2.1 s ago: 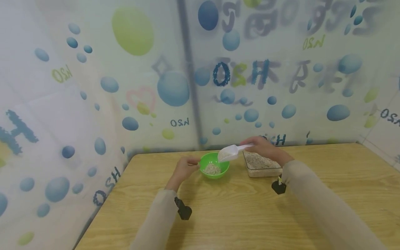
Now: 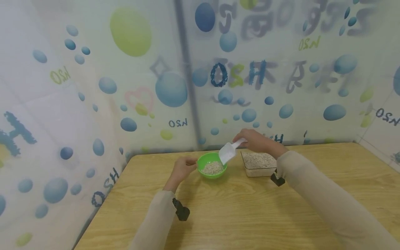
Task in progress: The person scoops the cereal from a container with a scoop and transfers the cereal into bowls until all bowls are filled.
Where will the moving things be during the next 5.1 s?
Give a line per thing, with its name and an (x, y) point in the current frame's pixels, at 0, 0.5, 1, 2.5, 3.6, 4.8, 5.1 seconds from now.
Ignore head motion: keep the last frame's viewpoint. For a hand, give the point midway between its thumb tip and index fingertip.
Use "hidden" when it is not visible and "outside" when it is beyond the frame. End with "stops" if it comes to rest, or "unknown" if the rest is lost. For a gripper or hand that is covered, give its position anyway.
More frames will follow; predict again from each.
white plastic scoop: (229, 151) (238, 148) (257, 145) (265, 154) (260, 157) (267, 150) (263, 148)
left hand: (194, 163) (201, 159) (227, 159) (244, 162) (244, 163) (242, 163) (236, 160)
right hand: (234, 144) (244, 141) (263, 138) (270, 149) (269, 153) (277, 149) (273, 147)

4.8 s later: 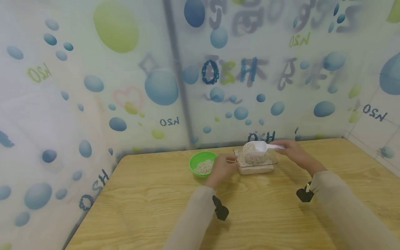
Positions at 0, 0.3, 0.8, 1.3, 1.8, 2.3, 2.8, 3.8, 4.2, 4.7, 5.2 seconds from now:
white plastic scoop: (259, 147) (255, 146) (241, 145) (224, 149) (214, 153) (209, 157) (208, 157) (215, 157) (218, 156) (222, 154) (227, 149)
left hand: (235, 161) (228, 158) (209, 154) (193, 155) (187, 160) (187, 163) (187, 162) (188, 162) (187, 163) (187, 163) (188, 159)
right hand: (269, 146) (265, 145) (252, 144) (233, 146) (222, 150) (216, 152) (215, 151) (221, 150) (223, 150) (227, 147) (234, 143)

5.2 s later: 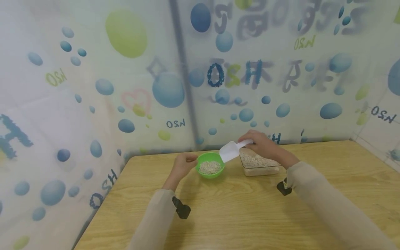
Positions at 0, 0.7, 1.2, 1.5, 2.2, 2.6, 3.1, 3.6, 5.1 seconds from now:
white plastic scoop: (232, 150) (252, 146) (263, 151) (269, 150) (272, 148) (270, 151) (269, 154) (267, 156) (259, 159)
left hand: (194, 160) (221, 157) (237, 162) (241, 163) stops
right hand: (239, 144) (260, 140) (270, 144) (274, 143) (274, 139) (272, 143) (273, 147) (272, 150) (265, 155)

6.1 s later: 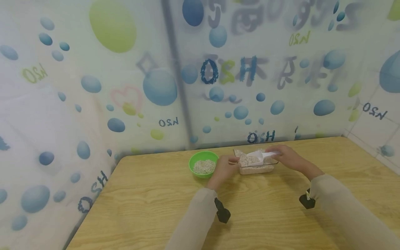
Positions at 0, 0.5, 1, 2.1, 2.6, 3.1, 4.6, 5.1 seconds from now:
white plastic scoop: (258, 157) (260, 155) (261, 152) (236, 148) (224, 152) (216, 154) (212, 157) (213, 158)
left hand: (237, 162) (237, 162) (236, 163) (205, 154) (190, 156) (188, 162) stops
right hand: (265, 154) (268, 153) (270, 149) (245, 144) (233, 147) (225, 149) (217, 150) (219, 150)

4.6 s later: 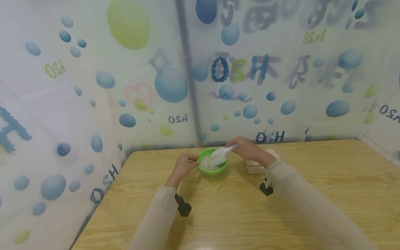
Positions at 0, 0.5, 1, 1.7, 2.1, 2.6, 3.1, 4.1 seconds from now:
white plastic scoop: (220, 155) (222, 156) (226, 152) (226, 152) (226, 151) (228, 149) (236, 146) (267, 149)
left hand: (196, 160) (196, 160) (196, 160) (196, 160) (195, 160) (195, 159) (201, 157) (241, 160)
right hand: (226, 148) (227, 149) (232, 145) (231, 145) (230, 146) (233, 144) (241, 140) (273, 141)

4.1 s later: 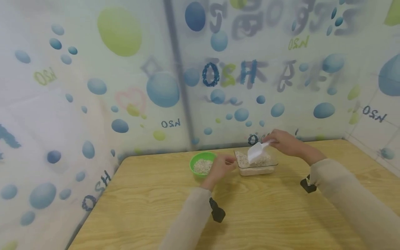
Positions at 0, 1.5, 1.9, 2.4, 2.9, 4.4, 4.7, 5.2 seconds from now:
white plastic scoop: (258, 151) (256, 159) (254, 160) (254, 159) (255, 157) (248, 147) (239, 147) (227, 147)
left hand: (233, 162) (237, 162) (237, 163) (237, 163) (237, 163) (221, 158) (210, 155) (192, 156)
right hand: (263, 143) (262, 155) (260, 156) (261, 156) (263, 154) (258, 143) (249, 142) (235, 143)

